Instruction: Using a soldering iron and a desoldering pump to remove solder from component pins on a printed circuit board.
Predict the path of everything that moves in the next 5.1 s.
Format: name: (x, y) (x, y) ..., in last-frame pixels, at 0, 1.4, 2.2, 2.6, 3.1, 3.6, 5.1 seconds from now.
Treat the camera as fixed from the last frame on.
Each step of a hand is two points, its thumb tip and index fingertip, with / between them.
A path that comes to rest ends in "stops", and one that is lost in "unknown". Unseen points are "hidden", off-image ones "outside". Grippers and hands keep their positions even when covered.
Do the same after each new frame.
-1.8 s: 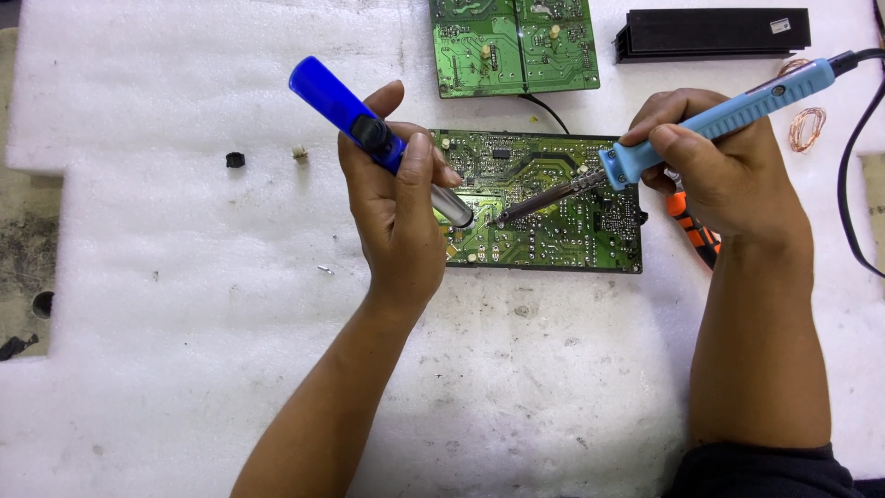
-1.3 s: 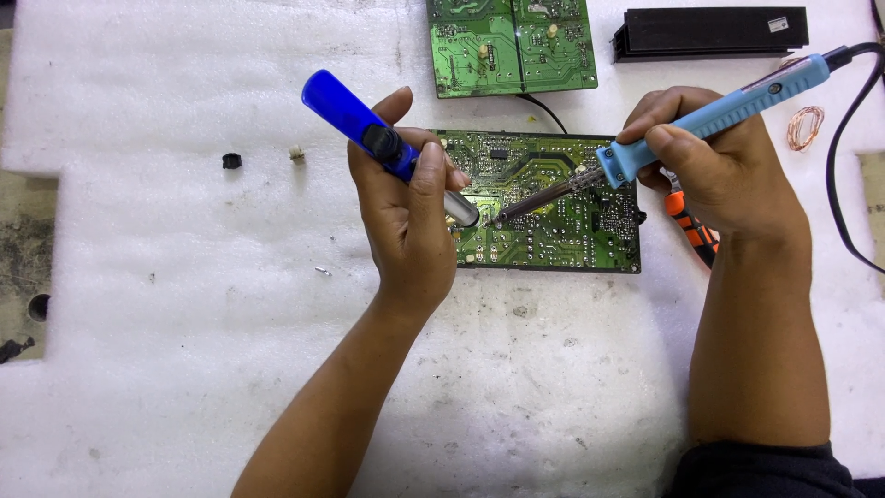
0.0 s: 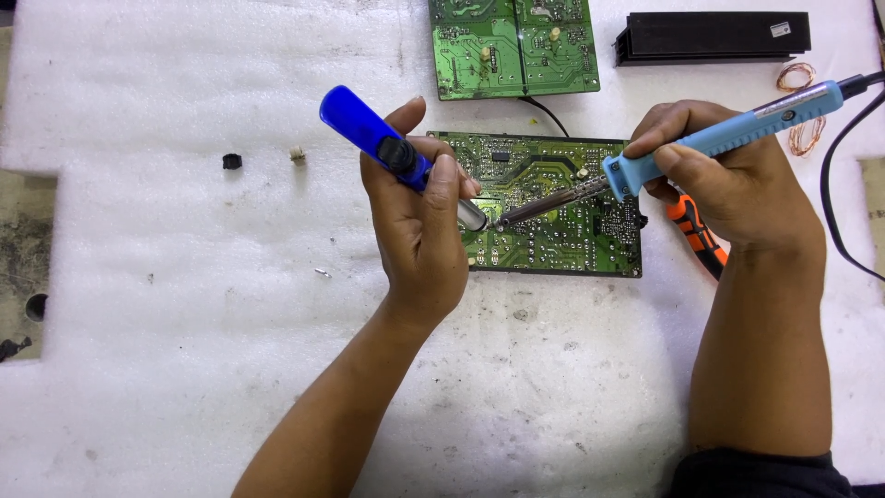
blue desoldering pump: (407, 162) (310, 153) (379, 141) (360, 149) (383, 156) (389, 157) (398, 155)
light blue soldering iron: (669, 159) (685, 152) (681, 163) (678, 164) (675, 165) (675, 164) (673, 198)
left hand: (442, 166)/(423, 117) (274, 109)/(366, 121) (405, 137)/(401, 104) (398, 143)/(380, 99) (431, 155)/(406, 107) (438, 157)/(414, 108) (443, 162)/(417, 118)
right hand: (654, 151)/(639, 154) (685, 129)/(658, 150) (678, 141)/(649, 156) (674, 144)/(651, 158) (666, 140)/(644, 159) (668, 140)/(643, 157) (654, 192)/(634, 187)

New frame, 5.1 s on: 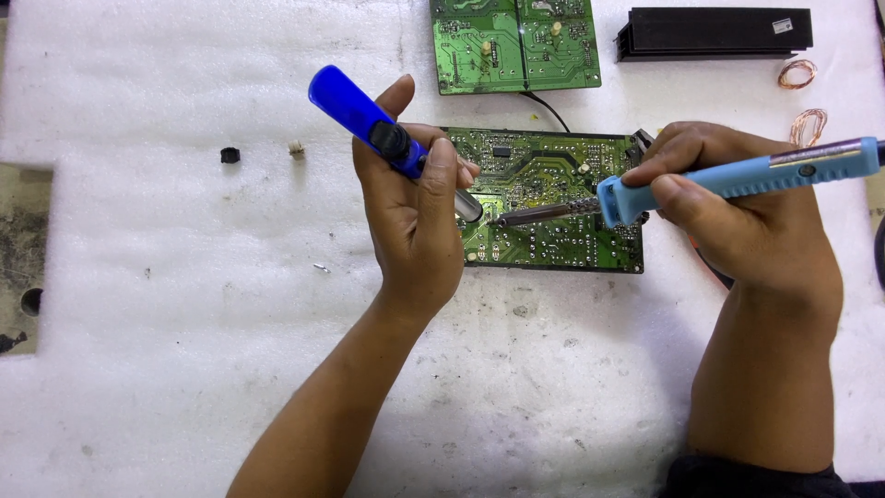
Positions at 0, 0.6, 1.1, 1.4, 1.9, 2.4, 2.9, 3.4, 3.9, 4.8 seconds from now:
blue desoldering pump: (398, 147) (407, 152) (417, 158) (478, 176) (321, 150) (336, 146) (343, 148) (377, 143) (381, 129) (403, 144)
light blue soldering iron: (675, 192) (677, 196) (675, 176) (705, 142) (684, 155) (678, 159) (677, 161) (674, 167) (677, 175) (678, 186)
left hand: (443, 154)/(418, 110) (449, 155)/(417, 98) (459, 164)/(435, 112) (513, 192)/(497, 128) (299, 112)/(386, 140) (331, 135)/(347, 83) (345, 134)/(354, 88) (412, 145)/(401, 105) (411, 133)/(373, 71) (435, 149)/(403, 87)
right hand: (656, 186)/(635, 181) (664, 189)/(635, 189) (667, 159)/(644, 165) (741, 109)/(710, 124) (683, 130)/(653, 151) (674, 136)/(646, 156) (674, 133)/(644, 154) (655, 139)/(646, 161) (652, 159)/(641, 168) (663, 176)/(641, 176)

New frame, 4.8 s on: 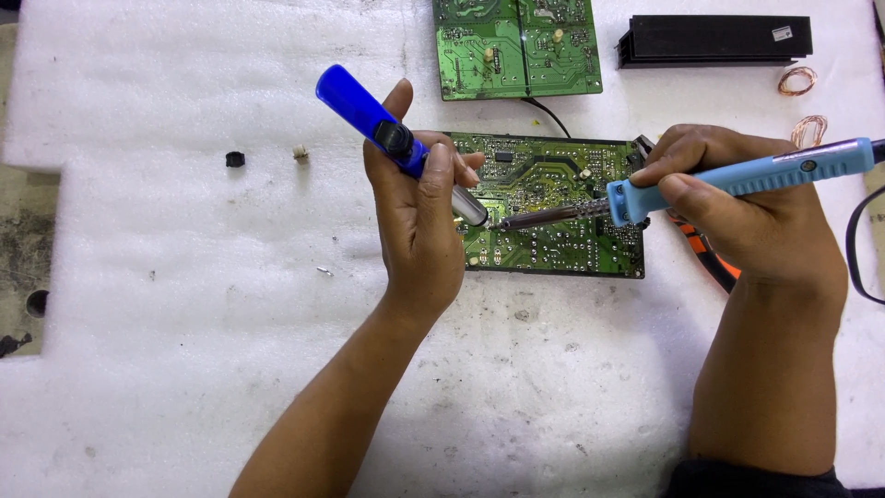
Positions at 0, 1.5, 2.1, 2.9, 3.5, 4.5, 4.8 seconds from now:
blue desoldering pump: (405, 149) (374, 181) (344, 149) (375, 140) (390, 152) (428, 169) (412, 161)
light blue soldering iron: (678, 192) (680, 163) (670, 161) (656, 157) (660, 163) (723, 177) (708, 168)
left hand: (437, 154)/(406, 94) (318, 152)/(407, 228) (335, 128)/(370, 101) (414, 145)/(413, 113) (429, 155)/(418, 110) (466, 175)/(451, 128) (459, 171)/(452, 121)
right hand: (662, 182)/(641, 182) (678, 132)/(650, 156) (673, 134)/(648, 154) (657, 136)/(639, 149) (659, 148)/(638, 157) (766, 137)/(732, 153) (741, 136)/(710, 148)

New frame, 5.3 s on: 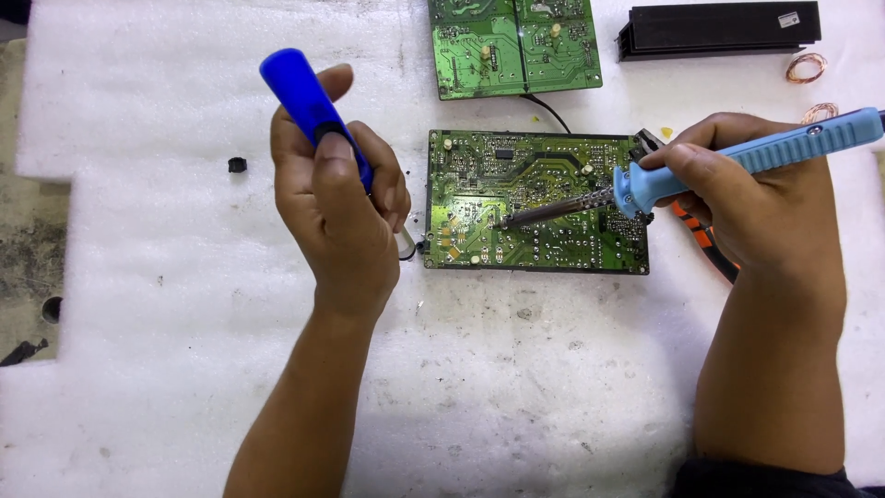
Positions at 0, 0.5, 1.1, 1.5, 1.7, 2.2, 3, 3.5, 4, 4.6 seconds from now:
blue desoldering pump: (343, 155) (342, 164) (372, 158) (381, 136) (379, 146) (416, 164) (283, 151) (340, 160) (361, 159) (365, 158)
light blue soldering iron: (683, 177) (682, 177) (677, 188) (675, 217) (677, 218) (701, 194) (700, 133) (679, 137) stops
left hand: (340, 144)/(348, 82) (349, 156)/(333, 96) (400, 157)/(382, 106) (408, 138)/(381, 82) (402, 148)/(378, 91) (447, 169)/(426, 111) (256, 123)/(263, 50) (334, 148)/(346, 111) (375, 152)/(375, 114) (385, 153)/(380, 115)
right hand: (671, 150)/(652, 163) (667, 148)/(650, 164) (654, 153)/(649, 178) (641, 200)/(653, 220) (643, 205)/(650, 212) (682, 169)/(675, 176) (732, 77)/(694, 122) (692, 93)/(661, 134) stops

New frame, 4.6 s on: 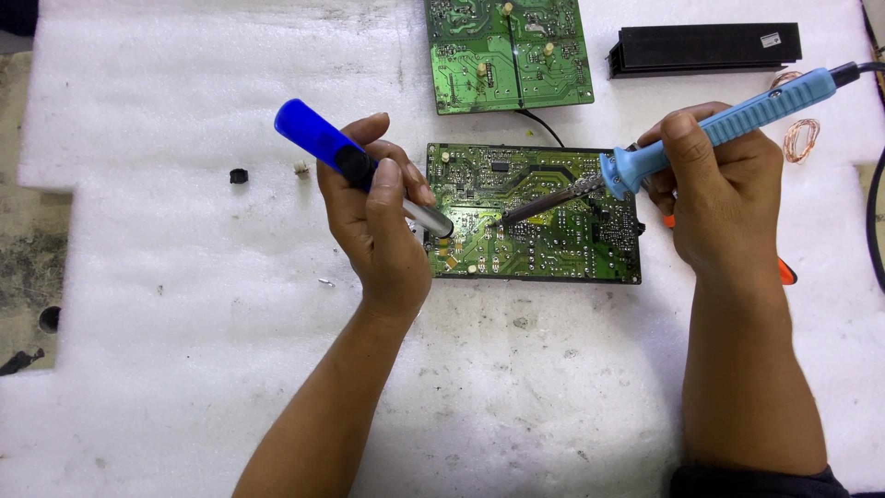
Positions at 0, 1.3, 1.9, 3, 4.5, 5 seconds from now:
blue desoldering pump: (366, 170) (375, 166) (378, 166) (380, 158) (326, 190) (312, 159)
light blue soldering iron: (664, 152) (636, 146) (639, 146) (642, 149) (675, 149) (675, 147)
left hand: (386, 165)/(381, 129) (402, 166)/(393, 126) (403, 166)/(395, 126) (406, 154)/(371, 106) (241, 159)/(375, 217) (300, 142)/(273, 65)
right hand: (674, 110)/(648, 150) (637, 98)/(632, 138) (636, 106)/(624, 138) (638, 116)/(630, 142) (677, 110)/(661, 137) (679, 106)/(665, 134)

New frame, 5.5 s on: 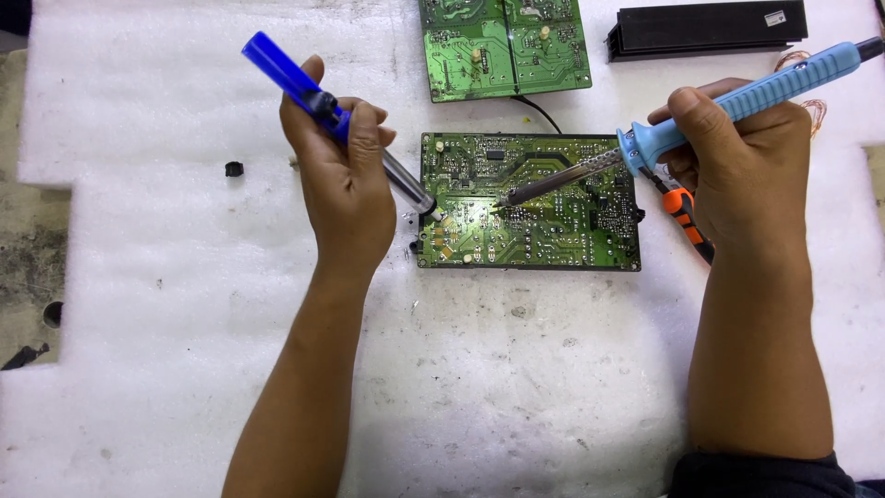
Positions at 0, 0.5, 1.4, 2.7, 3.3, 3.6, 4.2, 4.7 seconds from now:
blue desoldering pump: (340, 125) (345, 129) (374, 139) (381, 145) (395, 161) (398, 165) (401, 167) (411, 169)
left hand: (359, 109)/(321, 65) (371, 120)/(337, 69) (402, 136)/(375, 83) (414, 143)/(379, 85) (427, 160)/(386, 101) (429, 162)/(387, 106) (430, 166)/(390, 107) (437, 169)/(403, 112)
right hand: (674, 91)/(659, 120) (659, 98)/(643, 129) (670, 95)/(654, 128) (655, 107)/(652, 132) (657, 109)/(654, 133) (657, 114)/(652, 137) (657, 116)/(650, 138) (667, 114)/(658, 135)

